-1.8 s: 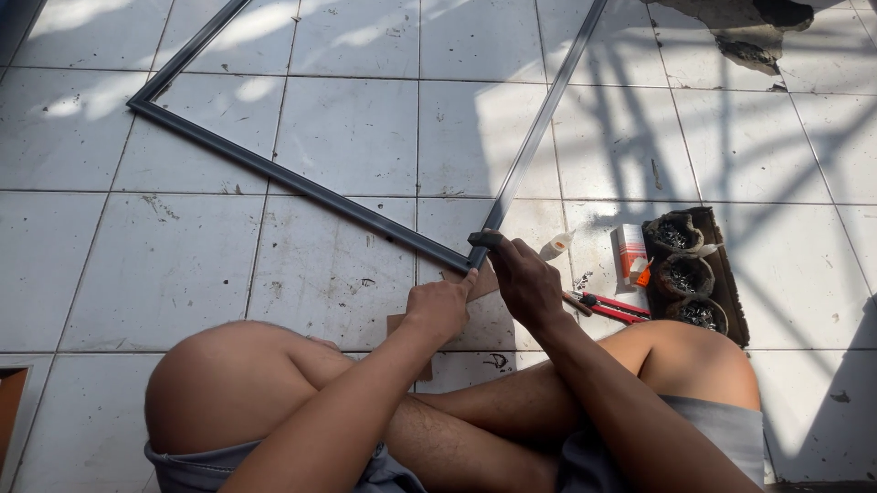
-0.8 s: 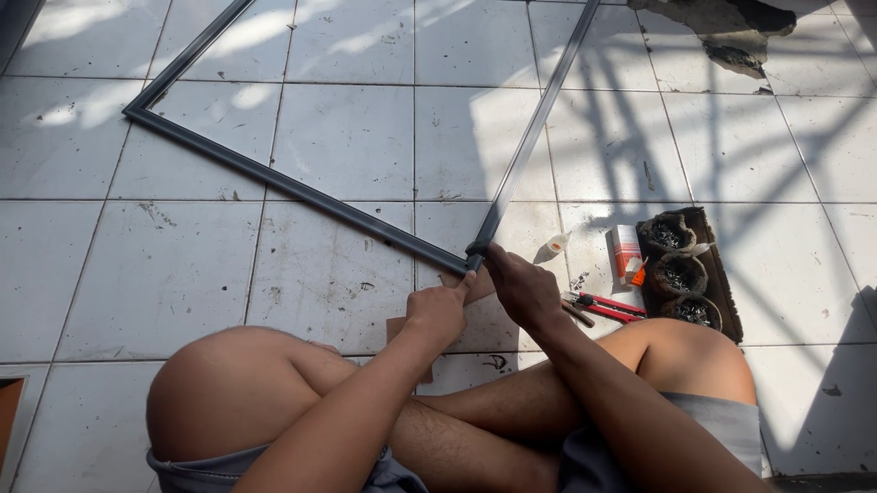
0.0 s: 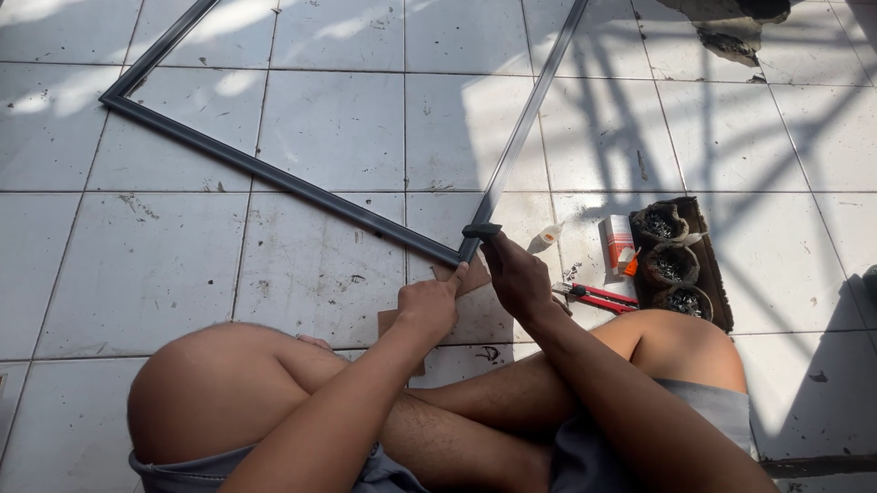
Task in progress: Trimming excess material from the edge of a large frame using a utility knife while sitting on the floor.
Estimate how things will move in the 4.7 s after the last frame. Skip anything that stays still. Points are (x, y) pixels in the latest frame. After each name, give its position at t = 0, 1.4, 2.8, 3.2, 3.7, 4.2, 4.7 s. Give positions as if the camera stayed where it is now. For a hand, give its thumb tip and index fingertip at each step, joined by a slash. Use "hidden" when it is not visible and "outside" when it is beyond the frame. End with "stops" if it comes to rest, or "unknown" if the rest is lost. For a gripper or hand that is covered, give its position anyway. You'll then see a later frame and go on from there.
small hammer with wooden handle: (496, 248) (511, 281) (511, 295) stops
left hand: (446, 301)/(459, 270) (449, 294)/(457, 268) (444, 285)/(443, 255) (448, 298)/(443, 250) stops
right hand: (486, 248)/(486, 237) (498, 290)/(498, 274) (539, 280)/(538, 269) (484, 244)/(487, 234) (475, 252)/(461, 238) (470, 256)/(462, 225) (480, 249)/(473, 224)

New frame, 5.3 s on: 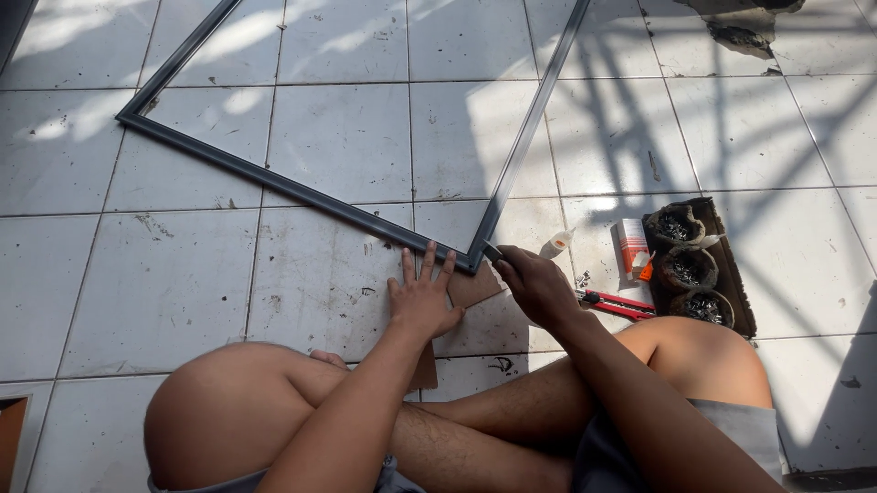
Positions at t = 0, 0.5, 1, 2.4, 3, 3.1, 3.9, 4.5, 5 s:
small hammer with wooden handle: (513, 268) (500, 277) (511, 257) (501, 263) (509, 334) (505, 332) (509, 359) stops
red utility knife: (617, 301) (617, 301) (617, 301) (617, 301) (617, 301) (617, 301) (617, 301) (579, 306) (517, 287)
large dark gray frame: (293, 192) (293, 192) (293, 192) (293, 192) (293, 192) (293, 192) (276, 182) (265, 174) (274, 177)
brown board piece with pale striped edge: (474, 285) (474, 285) (474, 285) (474, 285) (474, 285) (479, 286) (475, 304) (464, 316) (461, 278)
left hand: (461, 311)/(452, 256) (461, 318)/(458, 259) (461, 319)/(457, 260) (460, 317)/(457, 260) (463, 299)/(456, 280) (464, 321)/(462, 291) (456, 322)/(463, 283) (425, 311)/(455, 288) (480, 304)/(475, 337)
right hand: (498, 263)/(496, 254) (487, 274)/(492, 271) (499, 255)/(507, 259) (486, 267)/(498, 268) (489, 342)/(497, 323) (484, 315)/(493, 308) (491, 284)/(471, 256) (595, 309)/(584, 296) (504, 292)/(508, 282)

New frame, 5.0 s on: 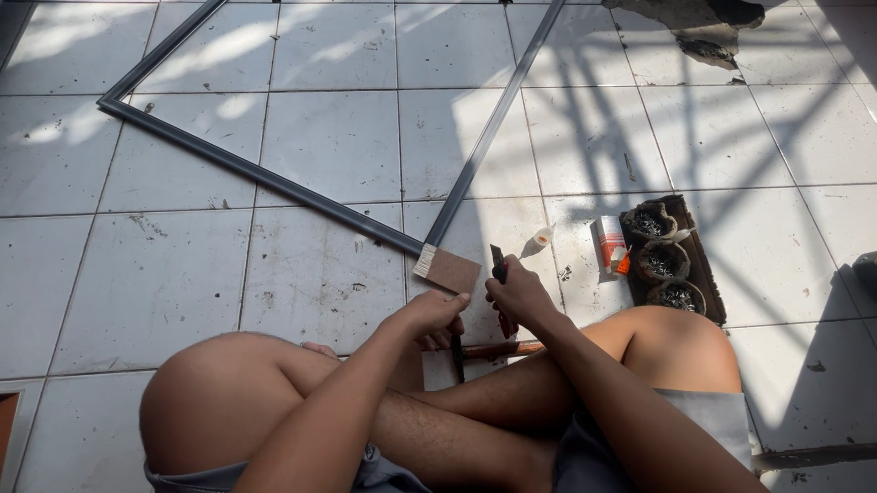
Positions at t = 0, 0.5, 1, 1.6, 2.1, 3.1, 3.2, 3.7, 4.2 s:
red utility knife: (502, 279) (514, 257) (492, 262) (481, 262) (510, 297) (499, 258) (510, 246) (506, 258) (486, 267)
brown board piece with pale striped edge: (448, 270) (475, 275) (471, 263) (471, 261) (479, 270) (372, 293) (382, 323) stops
small brown board piece: hidden hidden hidden hidden hidden (477, 284) (477, 284) (479, 268) (482, 261)
left hand: (467, 296)/(463, 330) (461, 300)/(459, 272) (472, 287)/(459, 275) (472, 281)/(460, 278) (479, 287)/(464, 281) (410, 305)/(401, 286) (431, 293)/(429, 267) (475, 278)/(468, 276) (477, 274)/(467, 276)
right hand: (490, 286)/(494, 277) (500, 263)/(505, 276) (481, 263)/(499, 282) (471, 265)/(488, 280) (497, 296)/(518, 318) (489, 272)/(491, 259) (497, 259)/(502, 252) (493, 261)/(500, 285) (476, 269)/(493, 287)

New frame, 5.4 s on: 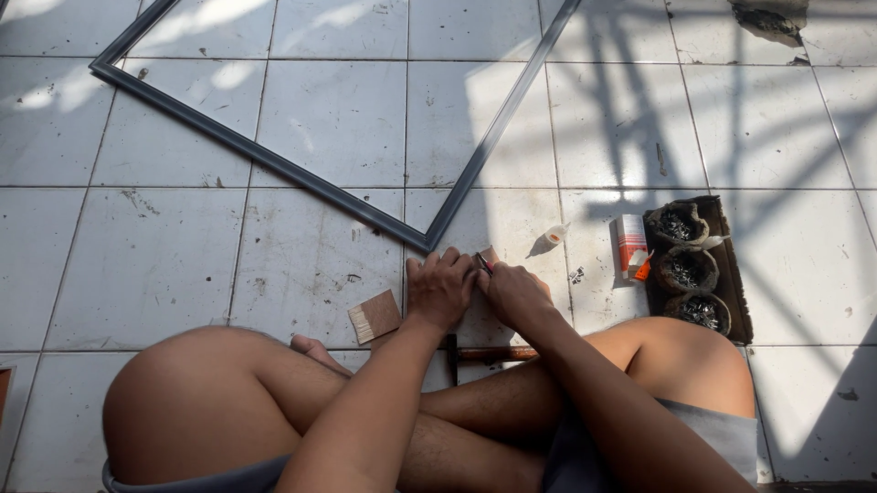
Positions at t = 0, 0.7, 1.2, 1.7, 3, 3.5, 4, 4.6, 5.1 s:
red utility knife: (488, 267) (517, 288) (494, 277) (513, 257) (474, 269) (475, 270) (486, 292) (504, 267) (480, 263)
small brown board piece: (484, 259) (487, 271) (467, 298) (446, 281) (463, 271) (463, 270) (469, 268) (468, 260) (468, 260)
left hand: (476, 272)/(466, 273) (475, 281)/(472, 275) (463, 303)/(459, 297) (441, 285)/(445, 284) (448, 274)/(454, 275) (452, 271)/(455, 274) (463, 272)/(457, 279) (462, 258)/(465, 250) (459, 264)/(462, 266)
right hand: (472, 266)/(493, 283) (504, 294)/(515, 319) (471, 298)/(485, 302) (486, 270)/(497, 268) (480, 282)/(487, 291) (479, 281)/(488, 291) (492, 304)/(502, 315) (506, 280)/(508, 293) (486, 276)/(492, 286)

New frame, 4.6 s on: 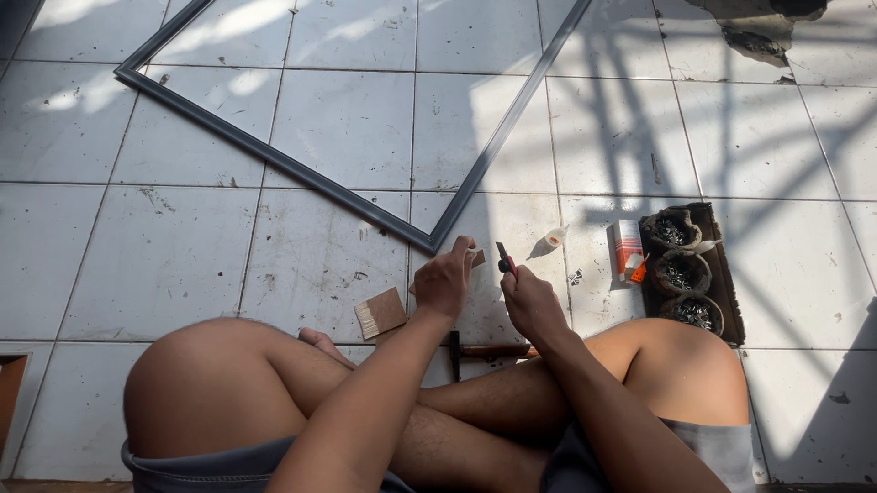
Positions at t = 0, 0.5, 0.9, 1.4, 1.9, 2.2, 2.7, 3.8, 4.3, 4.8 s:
red utility knife: (508, 264) (485, 262) (483, 260) (486, 267) (513, 285) (503, 255) (502, 254) (493, 271) (487, 280) (488, 281)
left hand: (468, 255)/(471, 248) (465, 262)/(467, 265) (462, 260)/(465, 264) (469, 263)/(465, 263) (475, 259)/(469, 261) (470, 254)/(472, 257) (472, 272)/(472, 271) (457, 270)/(458, 269) stops
right hand: (510, 276)/(512, 291) (490, 273)/(496, 284) (491, 271)/(496, 282) (492, 273)/(499, 285) (515, 298)/(518, 310) (485, 270)/(489, 271) (489, 268)/(499, 276) (488, 267)/(498, 292) (485, 279)/(504, 299) (488, 283)/(506, 302)

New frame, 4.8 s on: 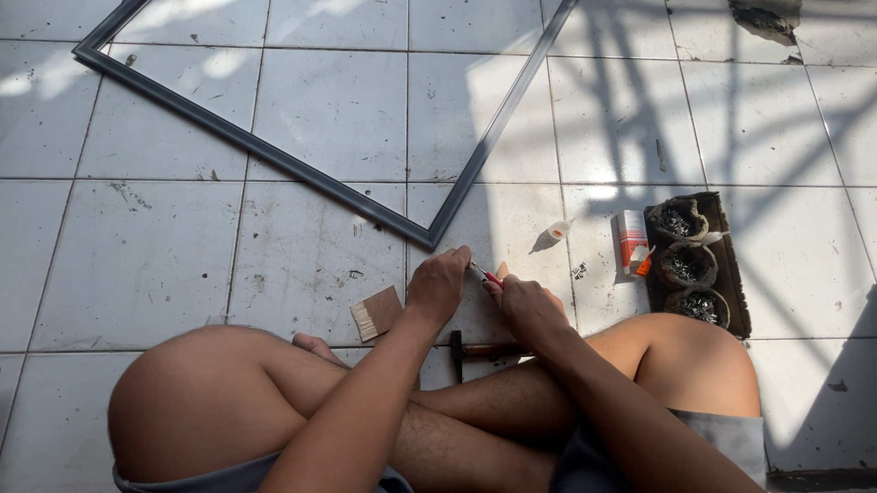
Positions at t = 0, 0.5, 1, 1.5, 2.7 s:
red utility knife: (491, 278) (490, 277) (507, 259) (484, 266) (478, 281)
small brown board piece: (470, 263) (469, 262) (477, 272) (462, 275) (452, 270)
left hand: (457, 266)/(460, 273) (457, 265)/(462, 272) (474, 272)/(475, 268) (459, 270)/(462, 274) (444, 263)/(454, 271)
right hand: (490, 280)/(509, 299) (488, 279)/(506, 298) (479, 270)/(496, 290) (469, 273)/(479, 294) (472, 281)/(497, 301)

